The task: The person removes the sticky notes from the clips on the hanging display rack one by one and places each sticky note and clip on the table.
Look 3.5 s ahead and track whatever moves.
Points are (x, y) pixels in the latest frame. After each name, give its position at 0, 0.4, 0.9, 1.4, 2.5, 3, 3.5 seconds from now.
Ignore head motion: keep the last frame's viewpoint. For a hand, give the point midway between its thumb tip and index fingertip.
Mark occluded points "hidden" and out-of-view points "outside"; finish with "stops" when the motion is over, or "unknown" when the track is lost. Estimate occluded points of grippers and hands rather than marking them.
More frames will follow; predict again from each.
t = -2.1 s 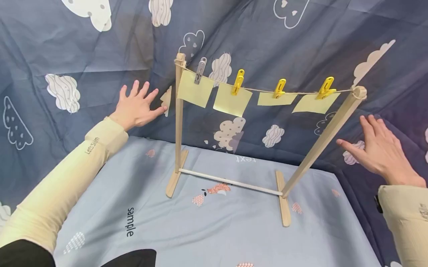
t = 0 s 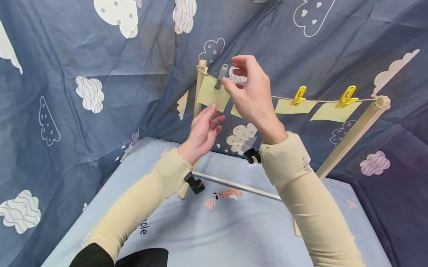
gray clip: (221, 76) (221, 76) (221, 77) (220, 78) (223, 73) (224, 70) (226, 67)
right hand: (235, 69) (230, 64) (228, 62) (227, 64) (232, 58) (234, 55) (238, 51)

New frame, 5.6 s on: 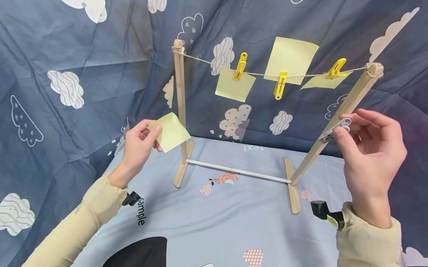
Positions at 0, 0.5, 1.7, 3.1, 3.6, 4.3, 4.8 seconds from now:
yellow sticky note: (170, 132) (169, 151) (166, 205) stops
gray clip: (334, 131) (325, 163) (292, 225) (291, 241) stops
left hand: (168, 128) (168, 145) (173, 197) (172, 193) (179, 166) (211, 107) (227, 90)
right hand: (355, 121) (341, 160) (294, 225) (293, 216) (299, 176) (283, 81) (257, 56)

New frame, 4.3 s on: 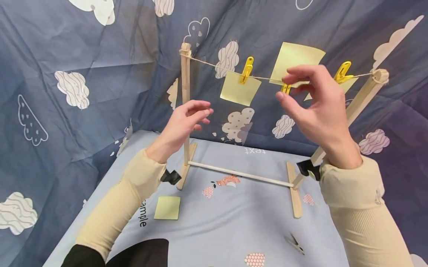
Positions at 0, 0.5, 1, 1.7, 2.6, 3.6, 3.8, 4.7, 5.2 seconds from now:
yellow sticky note: (240, 89) (240, 89) (239, 89) (239, 91) (240, 91) (239, 91) (238, 91) (229, 96) (223, 112)
yellow clip: (247, 70) (247, 70) (247, 70) (246, 72) (245, 72) (247, 63) (247, 61) (277, 56) (308, 79)
left hand: (216, 109) (232, 93) (240, 91) (245, 94) (245, 94) (243, 94) (243, 94) (232, 96) (226, 110)
right hand: (289, 85) (264, 61) (254, 58) (253, 56) (249, 58) (254, 50) (255, 48) (289, 42) (321, 69)

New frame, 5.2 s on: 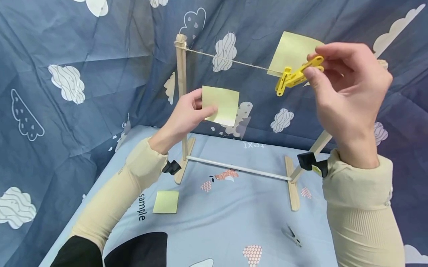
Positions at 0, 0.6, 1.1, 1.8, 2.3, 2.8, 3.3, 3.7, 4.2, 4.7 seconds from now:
yellow sticky note: (220, 106) (208, 129) (210, 159) (206, 189) (205, 198) stops
yellow clip: (305, 71) (313, 116) (314, 150) (306, 186) (310, 218) (309, 222) (310, 229) stops
left hand: (223, 104) (210, 123) (213, 158) (210, 186) (208, 194) (211, 194) (209, 194) (209, 192) (216, 146) (240, 101)
right hand: (319, 60) (331, 110) (332, 150) (319, 186) (314, 217) (312, 224) (313, 210) (314, 191) (309, 148) (294, 94)

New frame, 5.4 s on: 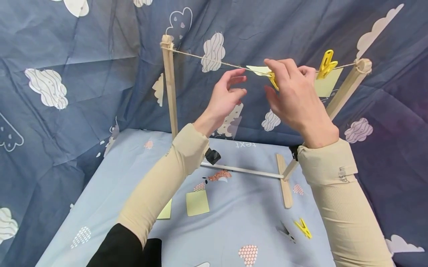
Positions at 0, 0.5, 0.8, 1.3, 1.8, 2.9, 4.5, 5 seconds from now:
yellow sticky note: (259, 70) (255, 79) (256, 80) (258, 79) (257, 81) (258, 83) (209, 125) (197, 143)
yellow clip: (274, 81) (273, 75) (276, 71) (277, 70) (275, 71) (277, 64) hidden (304, 123)
left hand: (251, 80) (264, 80) (262, 81) (262, 83) (260, 84) (257, 89) (209, 126) (198, 144)
right hand: (273, 75) (275, 67) (282, 64) (286, 62) (284, 61) (293, 62) unknown

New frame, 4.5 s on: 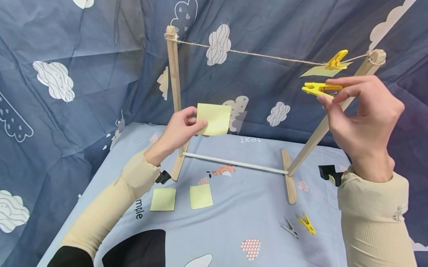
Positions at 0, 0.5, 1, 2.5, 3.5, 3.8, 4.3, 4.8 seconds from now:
yellow sticky note: (213, 119) (202, 138) (197, 156) (194, 172) stops
yellow clip: hidden (312, 118) (296, 146) (266, 209) (266, 213) stops
left hand: (213, 120) (202, 138) (198, 156) (195, 165) (196, 173) (205, 167) (236, 133) (270, 99)

